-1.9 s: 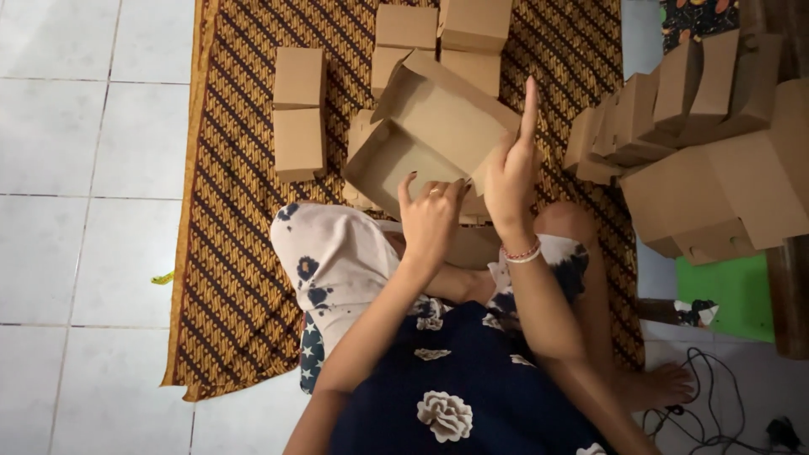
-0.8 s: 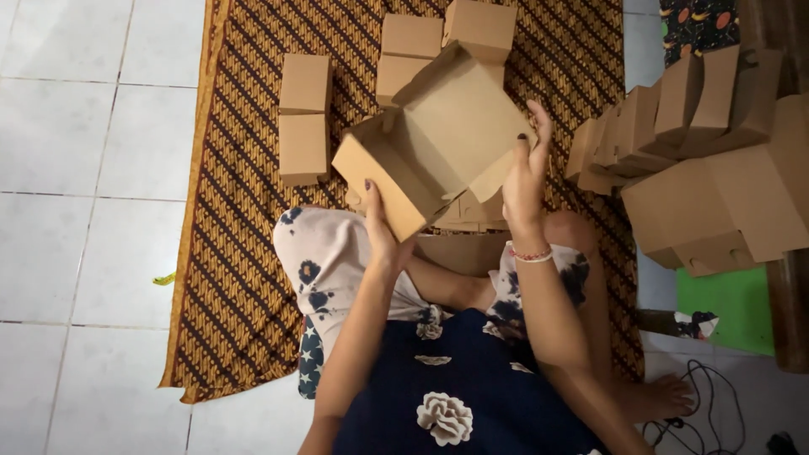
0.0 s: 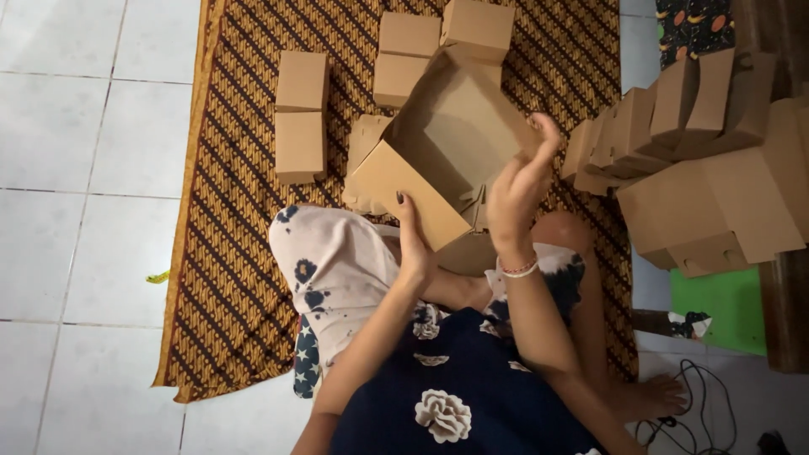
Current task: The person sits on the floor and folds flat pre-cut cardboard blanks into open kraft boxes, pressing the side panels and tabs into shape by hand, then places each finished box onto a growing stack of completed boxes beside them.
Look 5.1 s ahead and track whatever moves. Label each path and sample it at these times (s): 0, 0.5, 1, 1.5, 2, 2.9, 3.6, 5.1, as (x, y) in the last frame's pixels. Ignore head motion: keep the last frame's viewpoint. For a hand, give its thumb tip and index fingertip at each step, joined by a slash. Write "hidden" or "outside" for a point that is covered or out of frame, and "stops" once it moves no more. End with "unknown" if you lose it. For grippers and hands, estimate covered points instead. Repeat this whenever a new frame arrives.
folded kraft cardboard box: (440, 152) (427, 163) (403, 169) (399, 173) (395, 177) (427, 198) (478, 99) (471, 79)
left hand: (400, 196)/(420, 188) (393, 185)/(406, 187) (376, 170)/(399, 173) (381, 169)/(405, 177) (379, 175)/(399, 183) (383, 217)/(371, 186) (348, 208)/(350, 196) (344, 208)/(345, 202)
right hand: (525, 158)/(536, 109) (507, 173)/(501, 130) (473, 170)/(443, 139) (481, 195)/(440, 149) (439, 223)/(426, 164) (462, 228)/(480, 199) (500, 118)/(518, 108) (490, 183)/(508, 172)

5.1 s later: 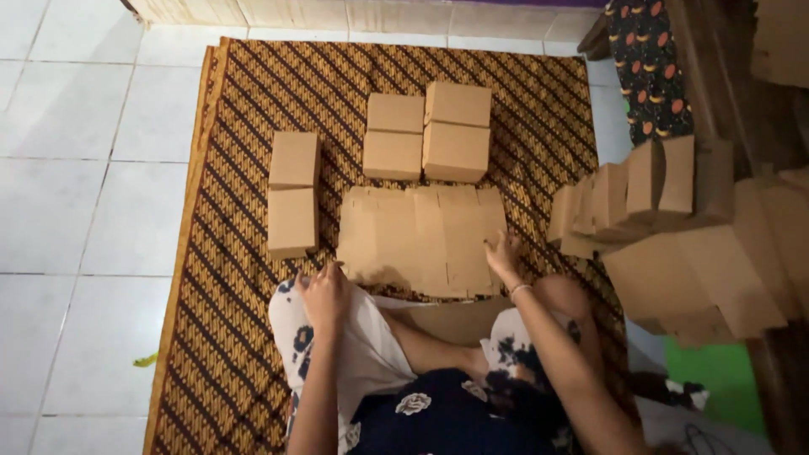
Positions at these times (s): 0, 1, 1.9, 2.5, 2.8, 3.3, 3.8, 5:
pre-cut kraft cardboard blank: (422, 240) (427, 227) (419, 248) (400, 284) (430, 308) (439, 300) (439, 299) (424, 266)
left hand: (338, 277)/(339, 270) (335, 284)/(337, 277) (419, 272)/(394, 237) (388, 305)/(388, 268) (398, 341)/(423, 302) (414, 315)/(391, 294) (424, 297)/(415, 285) (458, 298)/(456, 281)
right hand: (483, 240)/(500, 229) (505, 244)/(516, 237) (450, 316)/(440, 288) (474, 285)/(471, 247) (489, 260)/(484, 237) (504, 262)/(500, 263) (493, 269)/(491, 275) (481, 273)/(489, 283)

